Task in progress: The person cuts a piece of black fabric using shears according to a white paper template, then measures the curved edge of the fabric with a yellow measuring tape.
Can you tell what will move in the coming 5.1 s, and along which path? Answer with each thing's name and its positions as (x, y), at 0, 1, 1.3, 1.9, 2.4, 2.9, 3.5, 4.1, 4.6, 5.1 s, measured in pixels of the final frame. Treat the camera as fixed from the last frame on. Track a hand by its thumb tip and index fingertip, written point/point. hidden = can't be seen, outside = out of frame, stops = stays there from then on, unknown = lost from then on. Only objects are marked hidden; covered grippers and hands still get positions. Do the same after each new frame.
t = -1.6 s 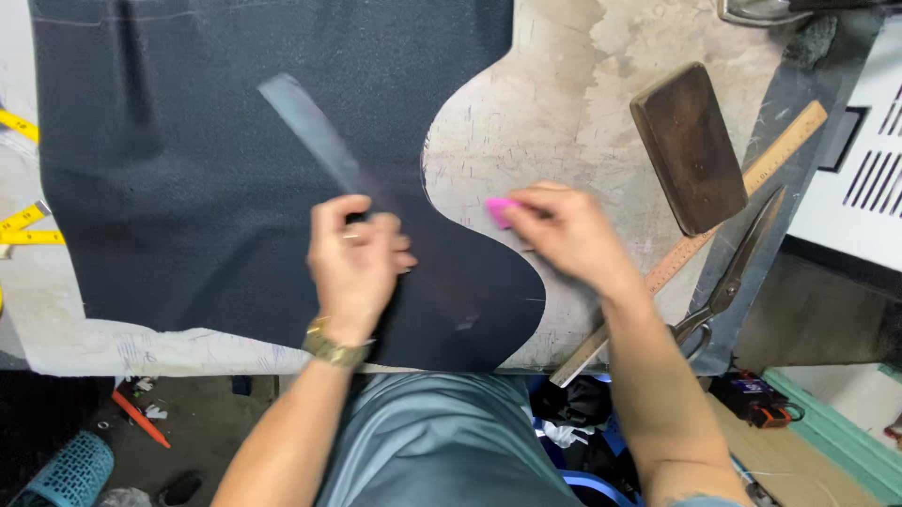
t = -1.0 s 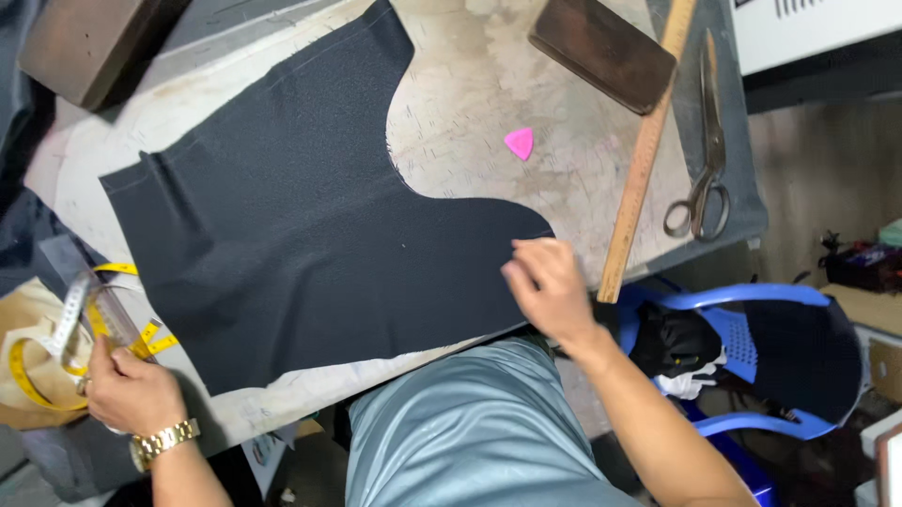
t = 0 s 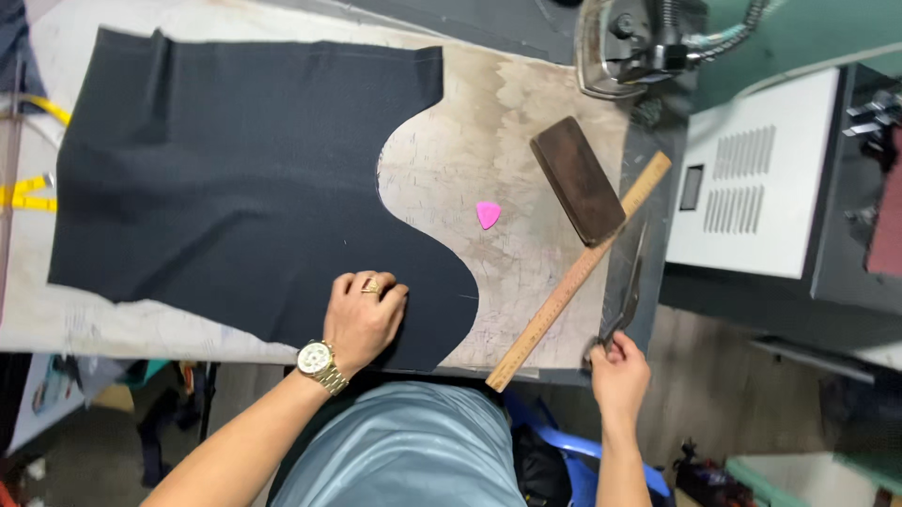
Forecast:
black fabric piece with white facing: (247, 190) (256, 213) (257, 213) (261, 213) (265, 212) (259, 210) (260, 205) (262, 202) (252, 187) (252, 189)
large metal tailor's shears: (627, 303) (480, 267) (470, 269) (450, 272) (445, 276) (440, 278) (432, 278) (426, 282) (423, 277) (416, 282)
left hand: (400, 297)/(405, 290) (441, 261)/(377, 222) (399, 237)/(398, 234) (397, 237)/(397, 232) (398, 237)/(397, 232) (398, 236)/(396, 233) (395, 239)/(392, 233) (394, 240)/(393, 233) (379, 235)/(378, 236) (378, 238)/(378, 229)
right hand: (590, 352)/(609, 338) (497, 307)/(509, 312) (492, 310)/(507, 318) (464, 316)/(481, 323) (457, 322)/(468, 328) (449, 327)/(463, 331) (439, 330)/(450, 333) (430, 335)/(442, 337) (430, 333)/(435, 337) (417, 341)/(422, 338)

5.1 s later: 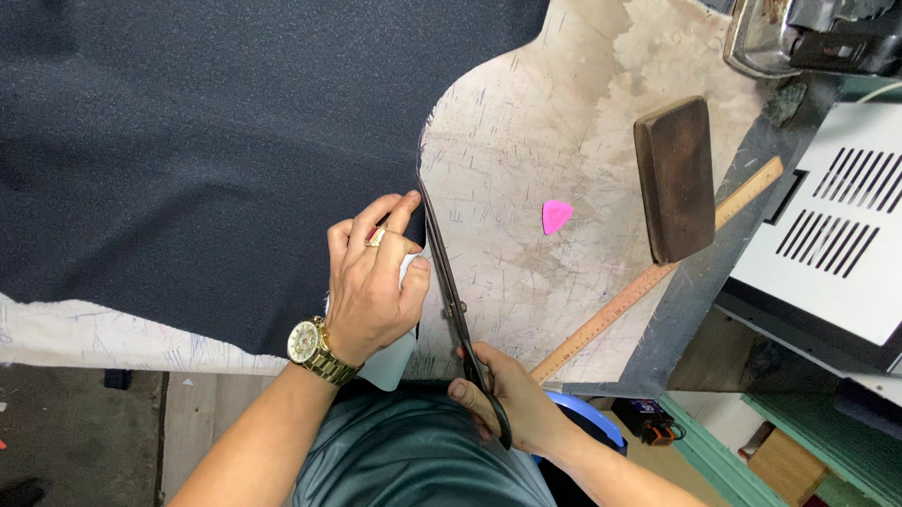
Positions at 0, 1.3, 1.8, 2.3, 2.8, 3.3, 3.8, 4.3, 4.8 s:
black fabric piece with white facing: (225, 155) (219, 140) (214, 136) (194, 114) (199, 132) (202, 129) (197, 126) (190, 117) (192, 116)
large metal tailor's shears: (455, 308) (441, 311) (437, 311) (453, 330) (434, 311) (421, 311) stops
left hand: (418, 258)/(417, 240) (411, 260)/(406, 257) (411, 261)/(414, 232) (432, 244)/(411, 182) (402, 230)/(408, 188) (402, 231)/(407, 188) (403, 233)/(408, 188) (405, 221)/(413, 197) (406, 219)/(413, 197)
right hand: (449, 382)/(449, 364) (421, 384)/(428, 370) (413, 383)/(425, 372) (457, 406)/(439, 390) (422, 384)/(422, 371) (393, 381)/(405, 368) (387, 377)/(404, 377) (398, 387)/(403, 365) (382, 380)/(400, 370)

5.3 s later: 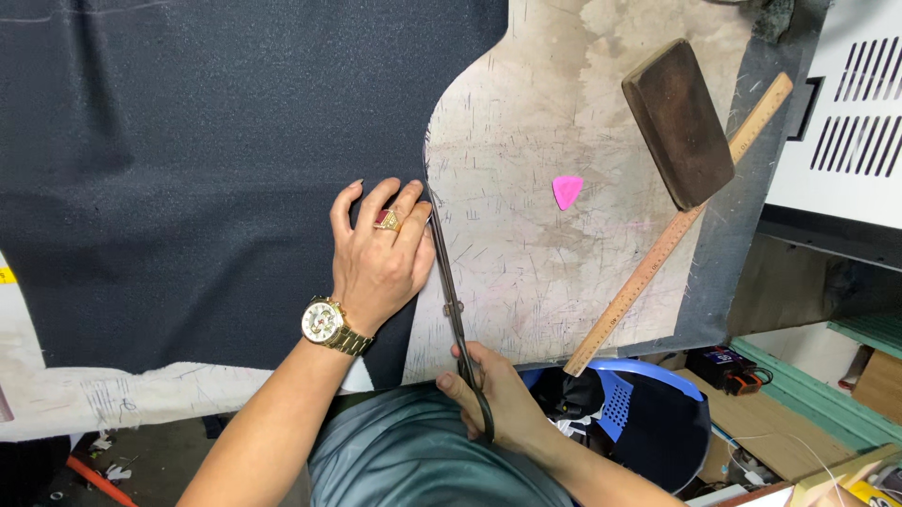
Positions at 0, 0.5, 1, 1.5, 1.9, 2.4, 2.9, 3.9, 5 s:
black fabric piece with white facing: (225, 176) (230, 186) (232, 183) (233, 188) (232, 178) (229, 173) (230, 172) (227, 155) (225, 131)
large metal tailor's shears: (454, 308) (455, 306) (452, 309) (450, 302) (445, 302) (442, 302) (436, 292) (420, 280) (402, 260)
left hand: (423, 222)/(427, 207) (422, 224)/(427, 211) (417, 223)/(426, 212) (420, 223)/(427, 211) (416, 223)/(425, 212) (417, 220)/(425, 210) (417, 219)/(423, 211) (405, 208)/(414, 205) (383, 193)/(397, 189)
right hand: (436, 374)/(449, 366) (436, 374)/(448, 362) (434, 378)/(445, 364) (428, 369)/(439, 357) (419, 363)/(435, 363) (421, 367)/(431, 359) (408, 354)/(420, 354) (382, 342)/(396, 338) (352, 319)/(367, 322)

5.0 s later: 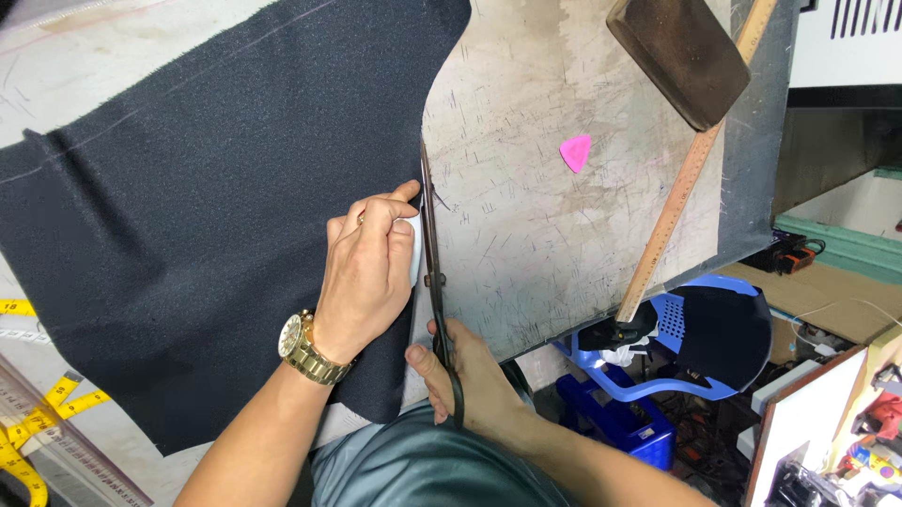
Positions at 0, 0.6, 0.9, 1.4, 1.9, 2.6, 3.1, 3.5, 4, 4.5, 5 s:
black fabric piece with white facing: (240, 225) (235, 217) (230, 216) (227, 215) (241, 236) (267, 270) (321, 279) (357, 270) (355, 262) (366, 258) (318, 259)
large metal tailor's shears: (435, 280) (424, 282) (420, 279) (410, 280) (577, 308) (634, 245) (648, 213) (650, 228) stops
left hand: (400, 229)/(412, 220) (394, 225)/(408, 218) (391, 222)/(402, 212) (387, 218)/(400, 212) (460, 246)/(459, 179) (460, 306)/(460, 275) (372, 86)/(410, 30) (383, 134)/(414, 115) (422, 9)/outside outside (301, 307)/(294, 290)
right hand: (407, 348)/(420, 341) (387, 346)/(405, 349) (385, 346)/(398, 340) (384, 337)/(378, 345) (551, 364)/(531, 338) (600, 292)/(610, 281) (606, 281)/(645, 244) (514, 326)/(518, 313) (491, 327)/(500, 314) (485, 321)/(500, 310) (556, 276)/(593, 242)

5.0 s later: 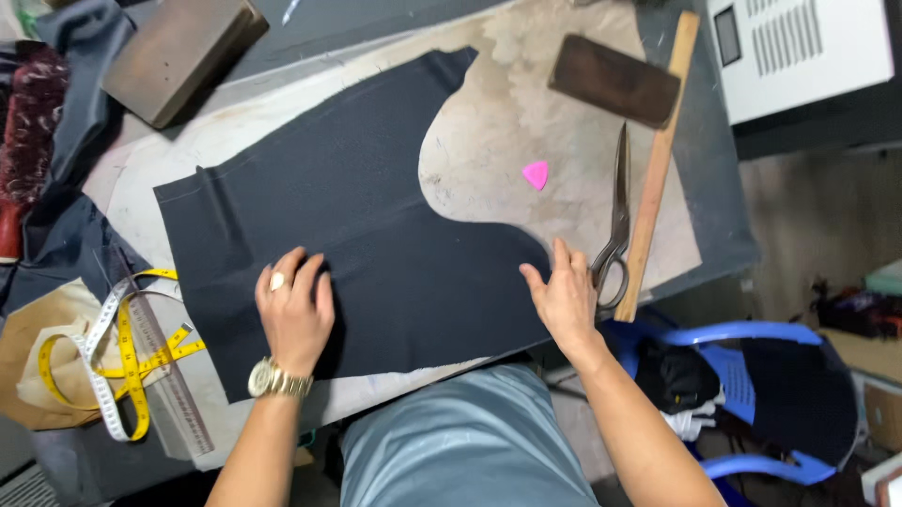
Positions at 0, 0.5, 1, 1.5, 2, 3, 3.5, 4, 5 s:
black fabric piece with white facing: (338, 239) (372, 273) (272, 331) (265, 329) (284, 325) (274, 310) (270, 330) (375, 304) (352, 205)
dark red hand brush: (28, 141) (28, 141) (24, 153) (3, 195) outside (504, 382) (35, 258) (50, 265) (50, 265)
left hand: (325, 274)/(321, 258) (348, 127)/(338, 137) (3, 227)/(0, 223) outside outside (407, 366)/(448, 357) (79, 316)/(66, 305) (232, 223)/(239, 234) (240, 327)/(214, 304)
right hand: (525, 265)/(558, 241) (553, 302)/(576, 314) (405, 440)/(386, 432) (290, 478)/(280, 461) (297, 472)/(289, 453) (285, 479)/(281, 465) (430, 398)/(434, 368) (535, 240)/(551, 198) (510, 214)/(520, 179)

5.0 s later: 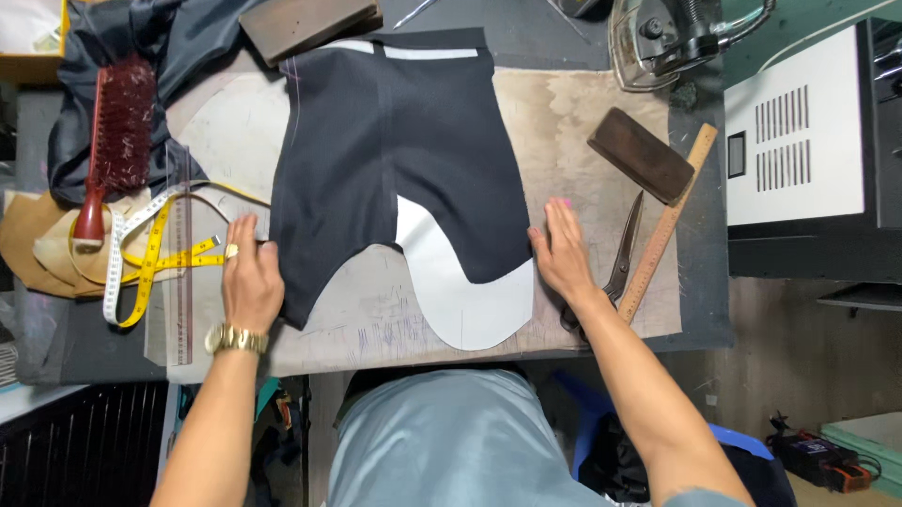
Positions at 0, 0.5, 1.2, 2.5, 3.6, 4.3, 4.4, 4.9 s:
yellow and white measuring tape: (148, 253) (148, 253) (148, 253) (148, 253) (138, 273) (161, 259) (154, 220) (168, 250)
left hand: (269, 245)/(255, 218) (326, 173)/(327, 148) (321, 229)/(318, 196) (466, 295)/(477, 281) (230, 309)/(215, 316) (58, 165)/(59, 151) (56, 128)/(43, 99) (389, 417)/(410, 389)
right hand: (530, 229)/(546, 203) (449, 165)/(462, 138) (484, 239)/(496, 214) (552, 159)/(566, 149) (346, 325)/(340, 308) (462, 374)/(455, 363) (477, 383)/(464, 383) (386, 407)/(394, 420)

